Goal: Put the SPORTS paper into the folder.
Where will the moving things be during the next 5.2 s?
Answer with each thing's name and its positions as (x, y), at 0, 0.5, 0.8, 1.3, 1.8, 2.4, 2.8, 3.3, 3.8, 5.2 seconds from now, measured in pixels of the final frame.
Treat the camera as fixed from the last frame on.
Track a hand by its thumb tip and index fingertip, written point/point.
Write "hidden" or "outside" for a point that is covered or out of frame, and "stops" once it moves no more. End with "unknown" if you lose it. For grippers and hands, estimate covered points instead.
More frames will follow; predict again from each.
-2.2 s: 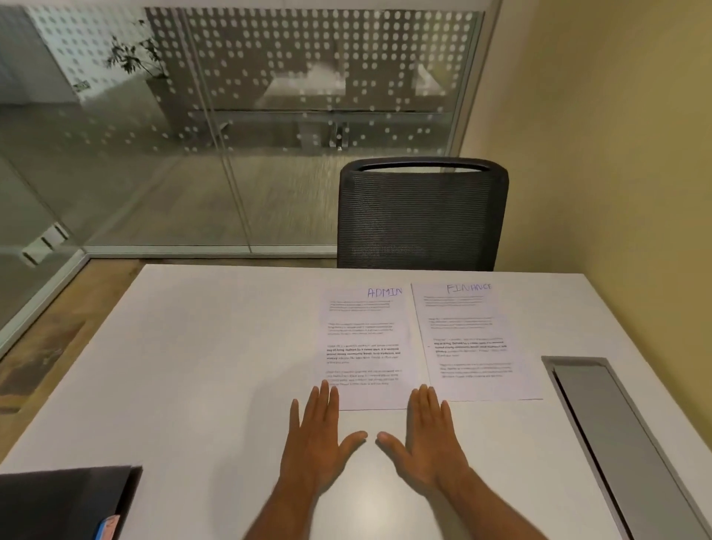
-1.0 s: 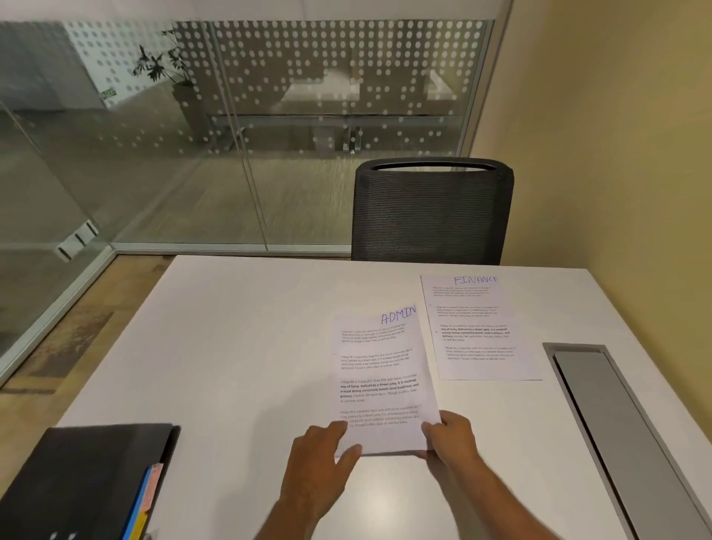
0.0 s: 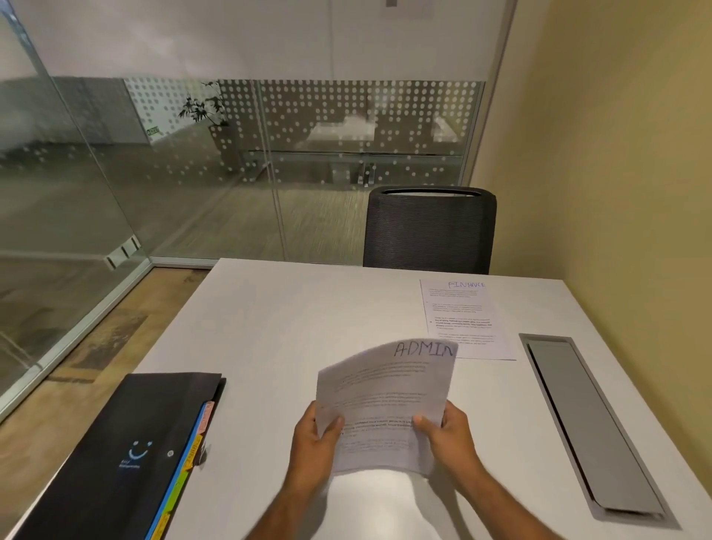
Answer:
white paper labeled ADMIN: (384, 410) (377, 409) (353, 414) (291, 425) (264, 435) (259, 441) (226, 455) (177, 452) (164, 468) (175, 452)
black smiley folder with colored tabs: (133, 451) (133, 451) (133, 451) (133, 451) (133, 451) (152, 455) (136, 453) (140, 450) (149, 452) (161, 460)
left hand: (341, 422)/(340, 402) (336, 428)/(329, 406) (314, 420)/(304, 398) (183, 462)/(164, 440) (175, 494)/(145, 459) (163, 497)/(140, 469) (114, 490)/(127, 467) (103, 478)/(123, 463) (122, 481)/(130, 468) (144, 483)/(141, 461)
right hand: (418, 424)/(414, 405) (410, 435)/(408, 418) (389, 432)/(381, 419) (321, 443)/(316, 432) (292, 448)/(292, 437) (291, 455)/(290, 443) (265, 459)/(260, 450) (209, 450)/(210, 441) (170, 457)/(178, 458) (142, 478)/(182, 465)

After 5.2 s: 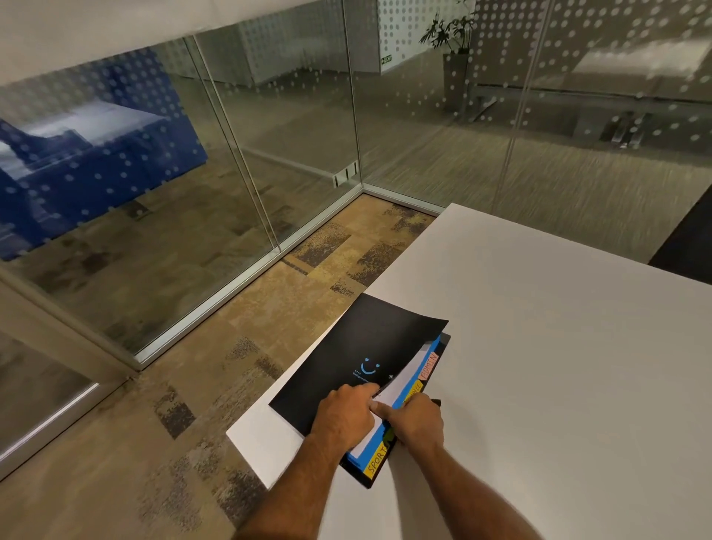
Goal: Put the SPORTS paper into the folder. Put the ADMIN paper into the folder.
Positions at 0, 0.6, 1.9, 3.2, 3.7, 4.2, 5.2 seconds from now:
black smiley folder with colored tabs: (356, 370) (354, 368) (324, 342) stops
left hand: (379, 409)/(376, 385) (370, 404)/(371, 376) outside/(644, 409) outside outside outside/(693, 468) (660, 536)/(647, 494)
right hand: (373, 400)/(402, 405) (359, 449)/(374, 406) outside outside outside outside outside

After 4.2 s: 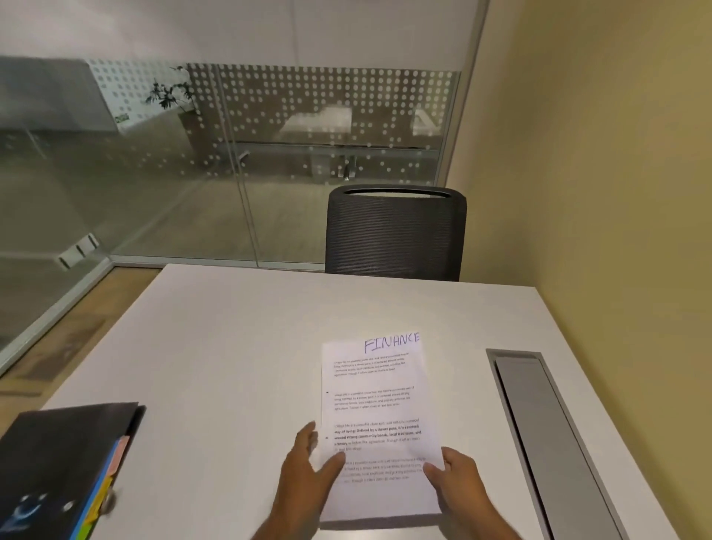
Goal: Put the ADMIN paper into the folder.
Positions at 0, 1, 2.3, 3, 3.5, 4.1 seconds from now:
white paper labeled FINANCE: (377, 423) (304, 493) (179, 467) (186, 471) (134, 492) (47, 513)
black smiley folder with colored tabs: (53, 479) (53, 479) outside outside outside outside
left hand: (348, 458)/(320, 424) (276, 502)/(258, 476) (75, 539)/(66, 488) outside/(50, 488) (17, 539)/(20, 494) (20, 526)/(31, 490)
right hand: (430, 475)/(420, 466) (350, 511)/(351, 493) (238, 472)/(235, 455) (243, 473)/(240, 457) (207, 481)/(198, 466) (112, 479)/(121, 477)

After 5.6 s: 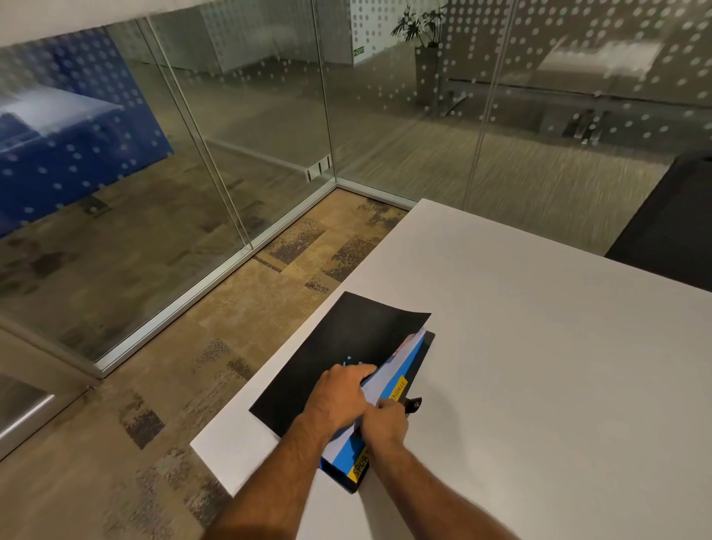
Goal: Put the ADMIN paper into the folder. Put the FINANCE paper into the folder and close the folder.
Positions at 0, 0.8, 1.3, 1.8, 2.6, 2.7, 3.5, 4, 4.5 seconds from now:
black smiley folder with colored tabs: (338, 362) (348, 376) (346, 379) (399, 394) (587, 503) (614, 522) outside outside outside
left hand: (367, 391)/(370, 361) (364, 379)/(356, 351) (336, 390)/(303, 345) (369, 402)/(340, 357) (551, 523)/(508, 454) outside/(532, 465) outside/(614, 484) outside/(612, 479) outside/(608, 477)
right hand: (367, 404)/(365, 409) (408, 409)/(411, 427) (417, 405)/(406, 412) (480, 418)/(464, 413) outside outside outside outside outside

